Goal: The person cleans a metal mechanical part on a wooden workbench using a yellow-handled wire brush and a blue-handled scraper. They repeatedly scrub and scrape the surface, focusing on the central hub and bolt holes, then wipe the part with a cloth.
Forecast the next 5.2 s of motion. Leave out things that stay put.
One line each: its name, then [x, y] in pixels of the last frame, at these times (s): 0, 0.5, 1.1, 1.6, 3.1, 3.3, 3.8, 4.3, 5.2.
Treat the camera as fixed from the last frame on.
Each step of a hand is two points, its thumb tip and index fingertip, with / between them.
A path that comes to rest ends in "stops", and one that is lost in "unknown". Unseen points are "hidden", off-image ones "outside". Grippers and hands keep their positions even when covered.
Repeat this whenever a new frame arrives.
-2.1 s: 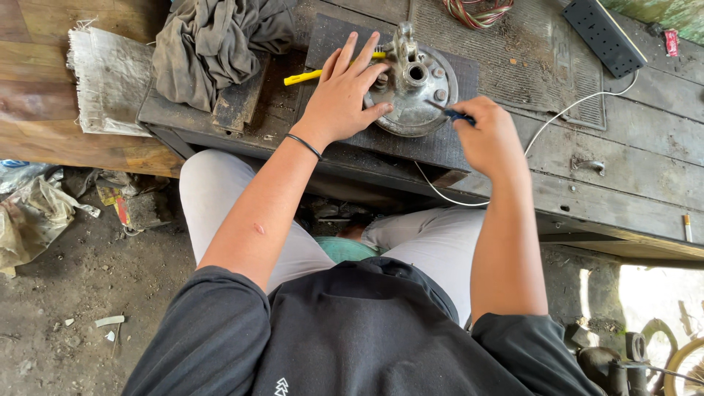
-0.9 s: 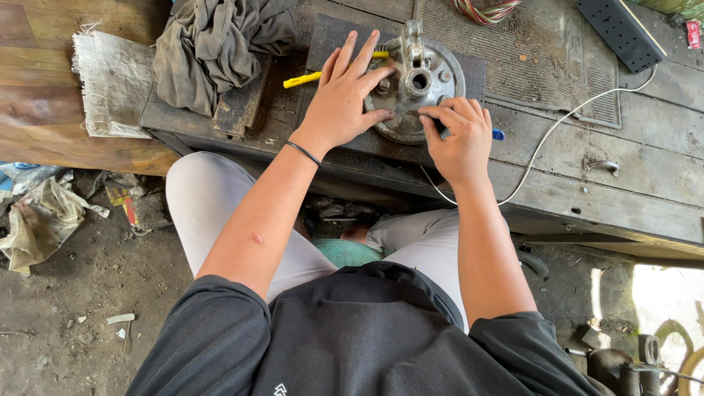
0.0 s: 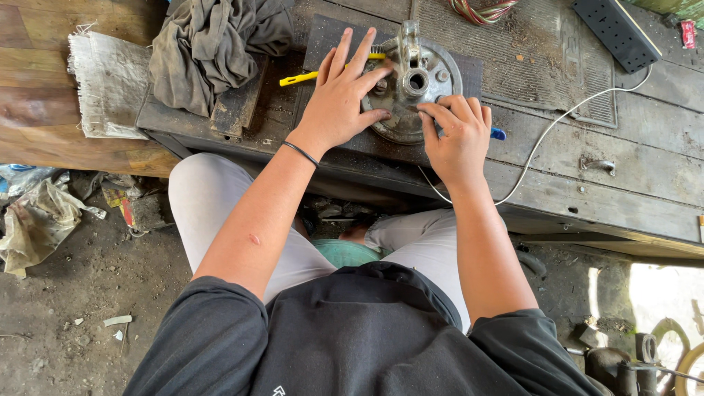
blue-handled scraper: [475, 126] [480, 125] [480, 121] [480, 123] [476, 128] [473, 129] [468, 131] [466, 132] [440, 129]
right hand: [424, 112]/[419, 107] [424, 111]/[420, 107] [423, 112]/[419, 109] [422, 113]/[417, 108] [422, 113]/[419, 108] [418, 116]/[415, 112] [415, 114]/[410, 109] [416, 114]/[412, 108] [412, 121]/[411, 119]

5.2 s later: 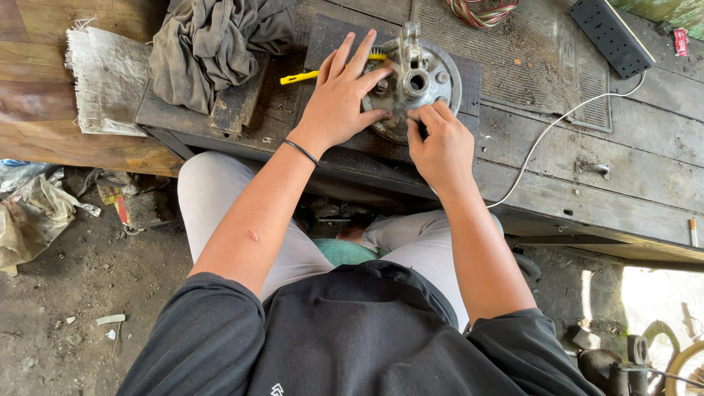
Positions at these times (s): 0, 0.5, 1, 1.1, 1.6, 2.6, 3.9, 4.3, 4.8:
blue-handled scraper: [440, 130] [427, 128] [426, 130] [429, 127] [430, 128] hidden hidden [431, 127] [430, 124]

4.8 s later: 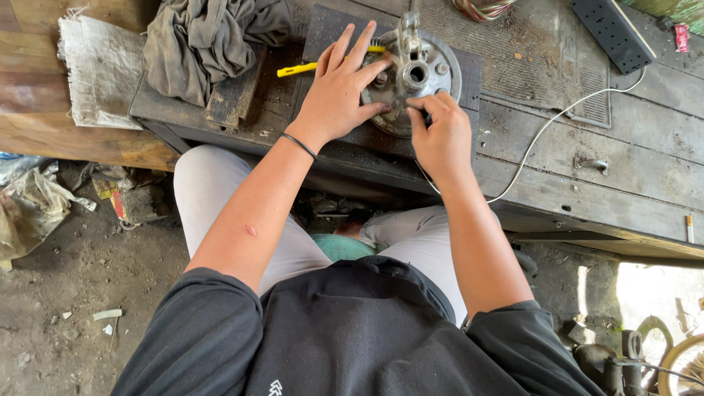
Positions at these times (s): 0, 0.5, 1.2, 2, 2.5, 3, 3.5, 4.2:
blue-handled scraper: [429, 119] [463, 120] [450, 107] [448, 110] [448, 113] [452, 121] stops
left hand: [387, 109]/[388, 65] [378, 85]/[388, 60] [373, 73]/[380, 51] [376, 77]/[379, 54] [374, 77]/[380, 54] [376, 80]/[379, 57] stops
right hand: [410, 112]/[407, 106] [429, 98]/[422, 96] [407, 82]/[407, 83] [405, 88]/[397, 81] [404, 91]/[397, 84] [407, 91]/[400, 86] stops

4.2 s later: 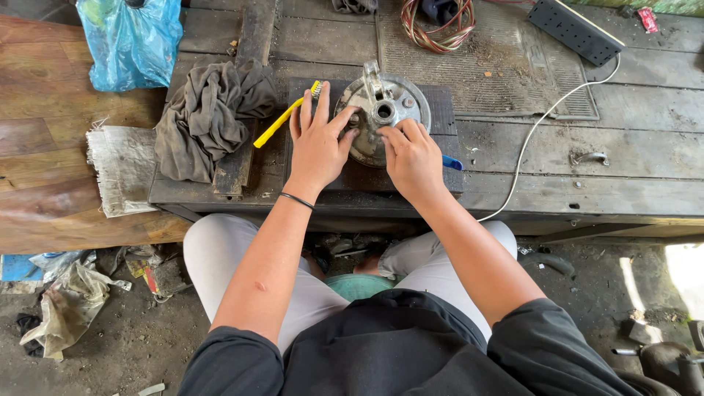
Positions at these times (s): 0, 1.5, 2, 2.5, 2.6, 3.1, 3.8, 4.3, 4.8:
blue-handled scraper: [436, 154] [430, 162] [427, 162] [426, 167] [427, 165] [427, 168] [428, 168] [426, 166] [433, 154]

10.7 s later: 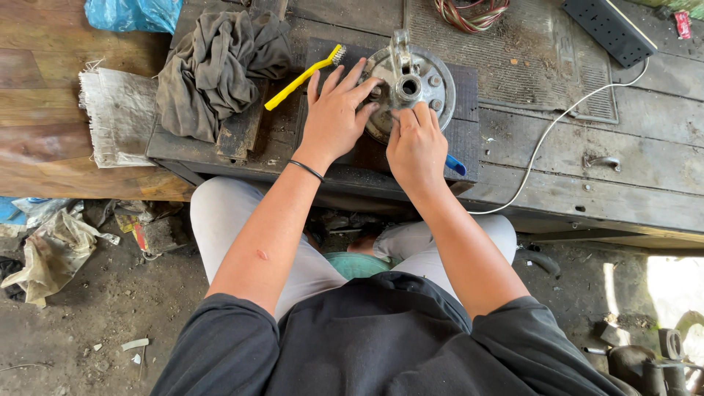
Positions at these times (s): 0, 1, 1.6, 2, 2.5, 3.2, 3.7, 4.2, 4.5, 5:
blue-handled scraper: [440, 152] [458, 142] [465, 131] [461, 137] [471, 147] stops
yellow-handled wire brush: [303, 78] [303, 78] [312, 69] [326, 62] [360, 98] [385, 110] [373, 100] [366, 96] stops
left hand: [374, 104]/[379, 81] [375, 99]/[379, 75] [311, 82]/[304, 62] [317, 70]/[321, 66] [365, 92]/[358, 104] [390, 98]/[378, 107] [379, 94]/[369, 102] [371, 87]/[361, 96] stops
right hand: [398, 121]/[396, 120] [409, 112]/[406, 105] [460, 126]/[449, 113] [455, 133]/[449, 127] [423, 112]/[424, 81] [425, 113]/[424, 79] [422, 121]/[426, 84] [385, 203]/[397, 187] [389, 193]/[400, 176] [385, 178]/[410, 168]

